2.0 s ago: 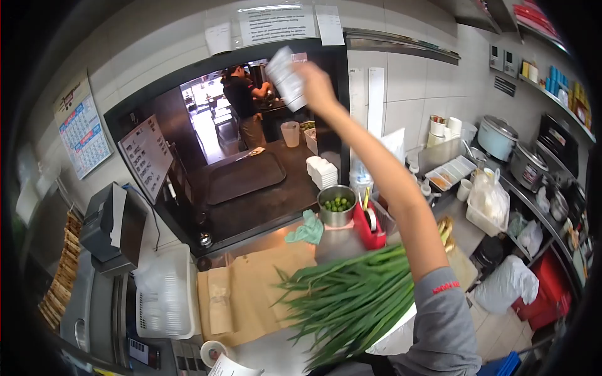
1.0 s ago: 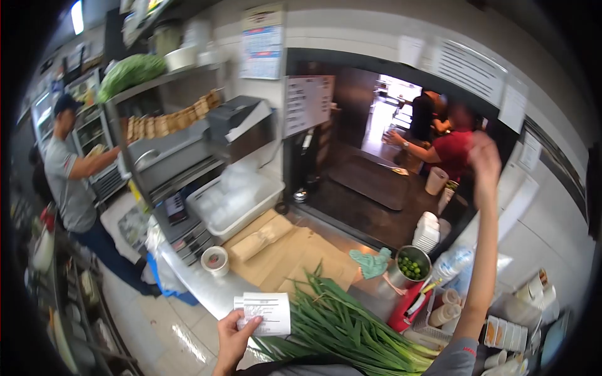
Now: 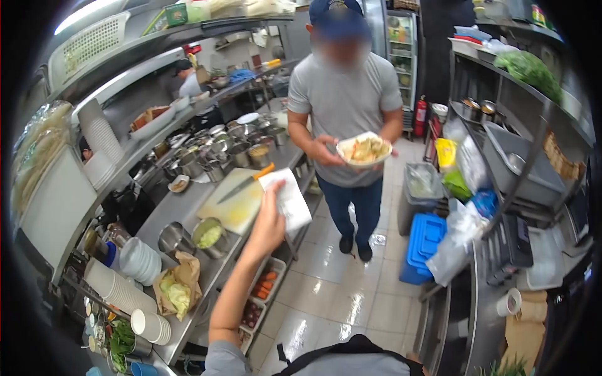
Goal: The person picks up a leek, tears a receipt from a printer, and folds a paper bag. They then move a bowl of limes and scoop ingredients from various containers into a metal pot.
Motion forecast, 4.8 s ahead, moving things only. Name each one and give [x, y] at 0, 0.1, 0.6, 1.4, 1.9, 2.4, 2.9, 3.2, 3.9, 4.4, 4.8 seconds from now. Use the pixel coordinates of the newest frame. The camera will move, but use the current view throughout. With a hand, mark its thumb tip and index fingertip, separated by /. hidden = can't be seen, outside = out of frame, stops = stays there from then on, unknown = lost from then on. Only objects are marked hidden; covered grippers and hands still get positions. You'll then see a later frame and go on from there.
white order slip: [286, 199] [260, 152] [264, 201] [452, 223] [535, 237] [546, 250] [541, 253] stops
white order slip: [435, 325] [424, 322] [387, 312] [441, 285] [547, 290] [502, 340] stops
left hand: [276, 215]/[282, 182] [251, 170]/[254, 139] [249, 207]/[255, 186] [448, 229]/[450, 210] [530, 243]/[536, 226] [537, 247]/[549, 241] [537, 248]/[543, 247] stops
right hand: [403, 352]/[407, 348] [399, 352]/[402, 348] [391, 308]/[389, 301] [447, 286]/[444, 280] [537, 303]/[543, 296] [496, 347]/[498, 344] [496, 344]/[499, 343] stops

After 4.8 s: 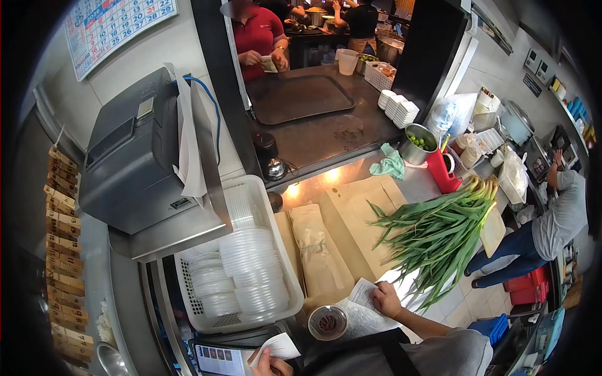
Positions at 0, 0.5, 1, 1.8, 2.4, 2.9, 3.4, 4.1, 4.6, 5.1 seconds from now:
white order slip: [276, 349] [264, 352] outside outside outside outside outside hidden hidden hidden
white order slip: [365, 294] [364, 294] [367, 295] [370, 294] [440, 163] [459, 210] [430, 362] outside outside hidden
left hand: [267, 357]/[266, 349] [265, 365]/[251, 353] outside outside outside outside outside unknown
right hand: [373, 299]/[373, 295] [374, 299]/[375, 297] [376, 297]/[376, 297] [380, 297]/[375, 291] [487, 92]/[430, 144] [478, 154]/[439, 203] outside outside outside unknown

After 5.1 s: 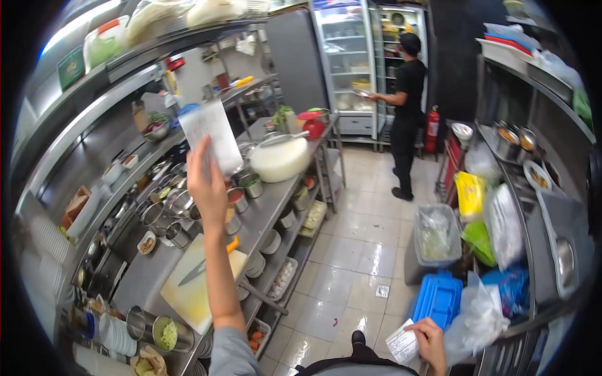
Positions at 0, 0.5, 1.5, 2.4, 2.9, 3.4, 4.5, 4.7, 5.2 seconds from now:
white order slip: [212, 138] [135, 83] hidden hidden hidden hidden hidden hidden hidden
white order slip: [403, 343] [346, 246] [414, 187] [519, 309] hidden hidden hidden hidden hidden
left hand: [211, 163]/[207, 139] [138, 97]/[135, 82] [248, 115]/[229, 110] [509, 305]/[531, 300] unknown
right hand: [416, 331]/[409, 329] [355, 236]/[346, 235] [419, 202]/[422, 195] [518, 316]/[530, 311] unknown

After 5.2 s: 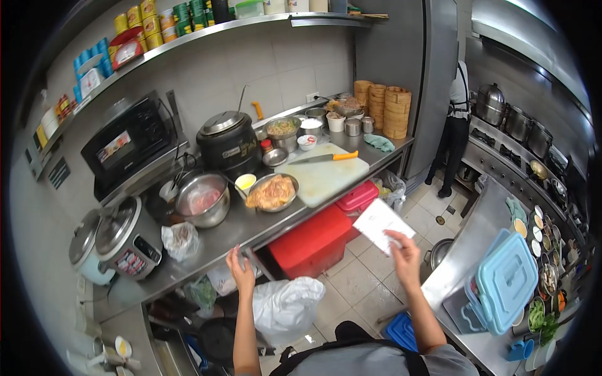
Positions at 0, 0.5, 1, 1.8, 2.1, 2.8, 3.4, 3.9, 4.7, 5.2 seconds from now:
white order slip: [383, 227] [328, 68] [304, 23] hidden hidden hidden hidden hidden hidden hidden
left hand: [245, 263]/[238, 249] [242, 220]/[229, 217] [244, 220]/[232, 217] unknown
right hand: [390, 245]/[387, 234] [333, 84]/[330, 71] [304, 28]/[303, 23] unknown

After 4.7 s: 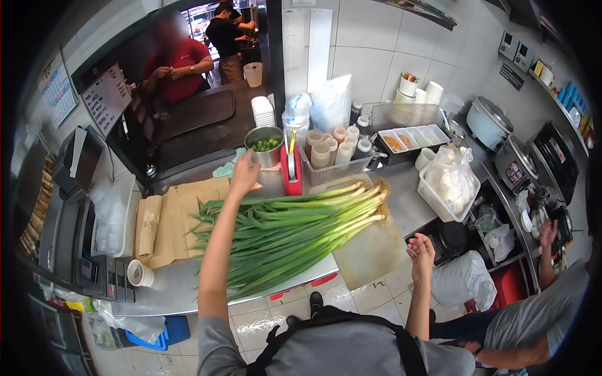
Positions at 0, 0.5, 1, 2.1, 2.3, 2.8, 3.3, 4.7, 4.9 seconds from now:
metal pot of small limes: [264, 147] [265, 146] [243, 131] [252, 142] [253, 145] stops
pink cloth: [269, 168] [269, 168] [267, 155] [267, 166] stops
left hand: [259, 164]/[250, 153] [252, 148]/[249, 153] [237, 144]/[233, 134] [247, 155]/[250, 152] [247, 153]/[251, 155] [370, 129]/[372, 122] [365, 146]/[366, 135] [369, 134]/[371, 125] [366, 123]/[367, 115]
right hand: [420, 238]/[416, 236] [343, 200]/[335, 191] [260, 169]/[269, 157] [320, 161]/[325, 164] [391, 165]/[391, 165] [374, 166]/[387, 157] stops

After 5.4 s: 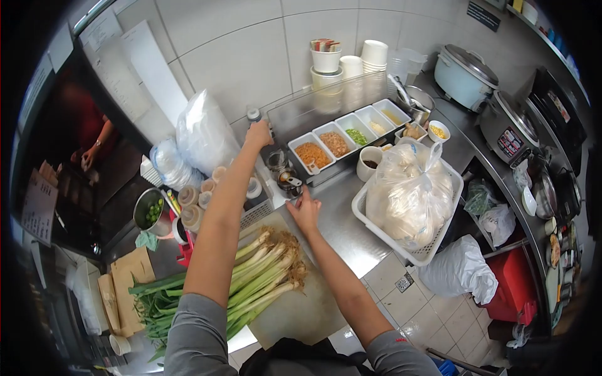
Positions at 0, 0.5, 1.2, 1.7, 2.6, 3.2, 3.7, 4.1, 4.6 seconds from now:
red tape dispenser: [184, 243] [184, 243] [184, 243] [184, 243] [184, 243] [184, 243] [178, 235] [181, 216] [170, 217]
dark glass sauce cruet: [290, 183] [278, 188] [276, 195] stops
white basket of squeeze bottles: [230, 199] [230, 199] [229, 201] [236, 198] [216, 204] stops
large clear bag of white supplies: [205, 132] [205, 132] [205, 132] [205, 132] [200, 141] [202, 138] [129, 176] stops
left hand: [272, 141]/[267, 126] [173, 218]/[175, 221] [191, 222]/[194, 224] [198, 217]/[201, 224] [176, 162]/[165, 138] [164, 185]/[146, 158] [196, 257]/[181, 240] [201, 231]/[182, 216] [150, 220]/[158, 219]
right hand: [288, 203]/[304, 186] [276, 178]/[274, 175] [261, 168]/[266, 166] [269, 163]/[271, 165] [199, 131]/[187, 115] [202, 130]/[189, 99] [115, 148]/[109, 108] [124, 179]/[116, 142] [166, 254]/[168, 251]

